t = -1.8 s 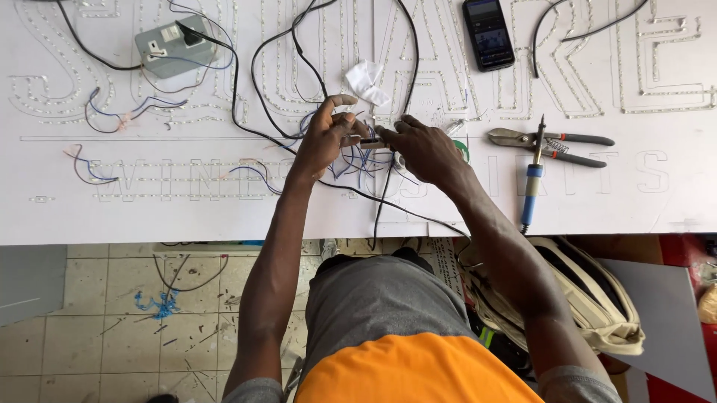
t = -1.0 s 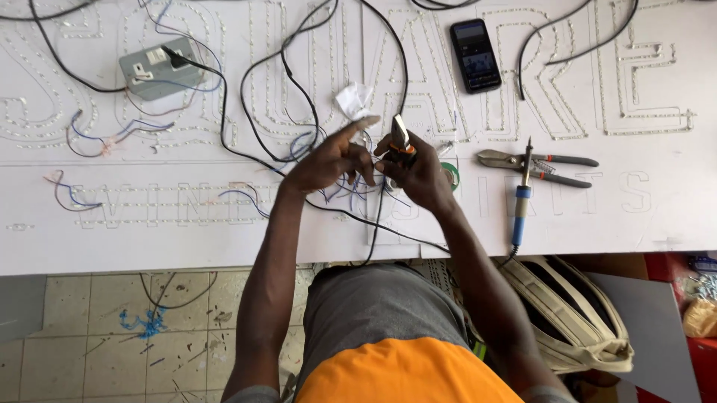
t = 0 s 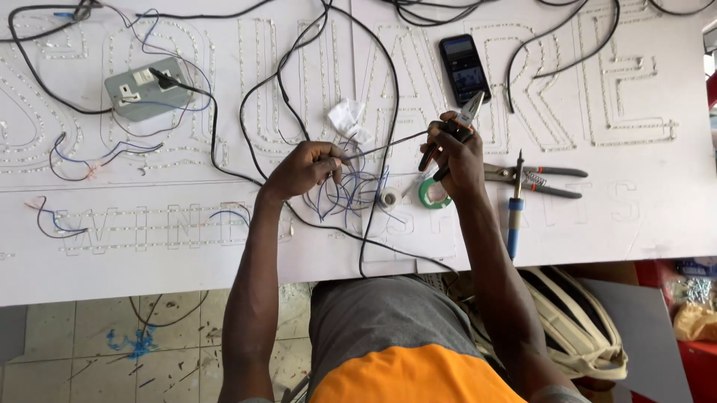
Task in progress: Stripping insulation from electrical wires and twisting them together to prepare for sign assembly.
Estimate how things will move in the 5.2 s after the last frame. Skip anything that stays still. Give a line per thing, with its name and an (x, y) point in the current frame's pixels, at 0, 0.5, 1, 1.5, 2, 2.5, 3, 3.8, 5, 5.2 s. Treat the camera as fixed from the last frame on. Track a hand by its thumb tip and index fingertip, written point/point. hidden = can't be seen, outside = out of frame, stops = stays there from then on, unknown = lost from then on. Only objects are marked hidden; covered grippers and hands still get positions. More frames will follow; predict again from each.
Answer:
orange-and-black handled pliers: (457, 130) (437, 131) (345, 161) (355, 169) (356, 163) (352, 154) (343, 165) (363, 154) (409, 116) (403, 125)
kinked black cable: (288, 103) (284, 92) (279, 84) (283, 87) (292, 91) (281, 84) (263, 75) (284, 85) (307, 86) (309, 86)
thin blue wire strands: (356, 174) (334, 174) (325, 189) (332, 190) (339, 189) (333, 185) (321, 187) (330, 191) (335, 169) (328, 175)
left hand: (341, 160)/(346, 168) (317, 126)/(325, 122) (329, 138)/(328, 107) (342, 163)/(336, 106) (345, 161)/(331, 99) (335, 147)/(338, 147) (281, 123)/(289, 126) (335, 168)/(342, 147) (306, 168)/(305, 162) (290, 149)/(287, 145)
right hand: (431, 129)/(442, 117) (418, 132)/(424, 113) (338, 185)/(337, 158) (354, 193)/(352, 155) (360, 181)/(351, 146) (345, 169)/(349, 153) (345, 168)/(337, 154) (336, 165)/(345, 141) (382, 115)/(396, 101) (389, 117)/(393, 107)

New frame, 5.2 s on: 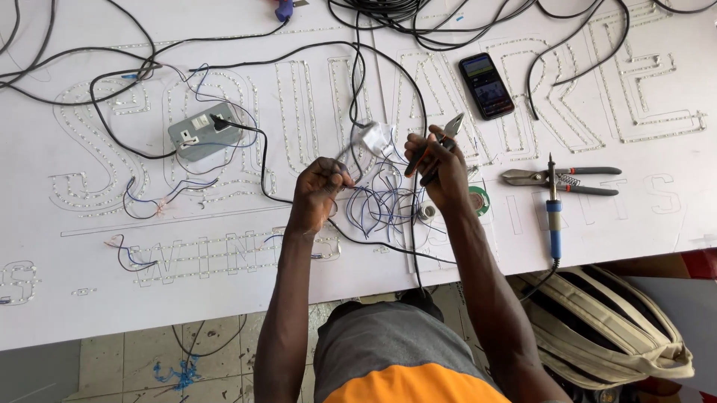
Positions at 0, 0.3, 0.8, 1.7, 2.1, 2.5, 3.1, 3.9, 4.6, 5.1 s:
orange-and-black handled pliers: (440, 144) (386, 181) (356, 191) (369, 200) (373, 202) (366, 201) (373, 205) (323, 152) (468, 212) (467, 167)
kinked black cable: (354, 119) (340, 112) (319, 117) (359, 122) (359, 122) (333, 126) (338, 134) (327, 101) (340, 82) (340, 82)
thin blue wire strands: (375, 196) (370, 210) stops
left hand: (340, 176)/(337, 172) (320, 170)/(321, 167) (319, 176)/(318, 170) (361, 188)/(356, 188) (359, 188)/(356, 187) (351, 188)/(349, 190) (349, 190)/(345, 185) (277, 85)/(291, 91) (129, 74)/(131, 67) (414, 128)/(424, 127)
right hand: (428, 138)/(429, 129) (376, 193)/(379, 177) (353, 210)/(355, 182) (364, 215)/(366, 184) (360, 216)/(365, 190) (353, 217)/(359, 195) (367, 221)/(369, 199) (315, 166)/(319, 149) (464, 237)/(456, 219) (461, 190)/(457, 168)

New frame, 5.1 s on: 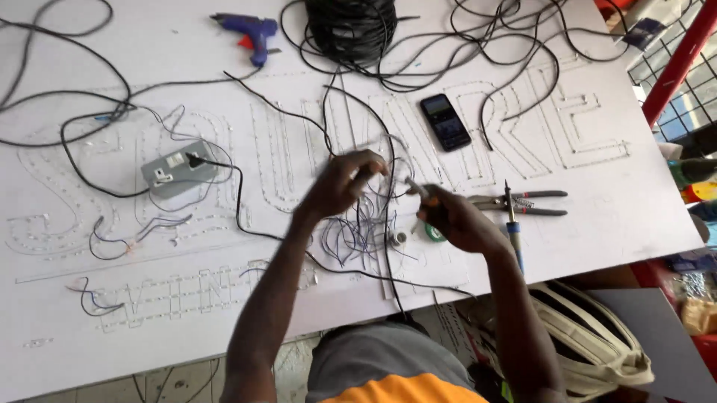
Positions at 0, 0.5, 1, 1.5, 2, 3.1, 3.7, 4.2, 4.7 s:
orange-and-black handled pliers: (427, 198) (412, 201) (403, 201) (384, 205) (389, 185) (362, 193) (383, 207) (342, 211) (357, 204)
left hand: (374, 164)/(383, 163) (393, 181)/(393, 173) (389, 184)/(385, 188) (377, 196)/(373, 204) (335, 195)/(335, 200) (313, 187)/(320, 170) (325, 191)/(320, 190) (325, 196)/(321, 196) (280, 166)/(279, 169)
right hand: (423, 220)/(418, 199) (404, 219)/(402, 192) (392, 215)/(397, 193) (376, 219)/(383, 207) (380, 190)/(387, 182) (335, 207)/(340, 189) (373, 197)/(373, 189) (339, 231)/(335, 209) (344, 225)/(344, 207)

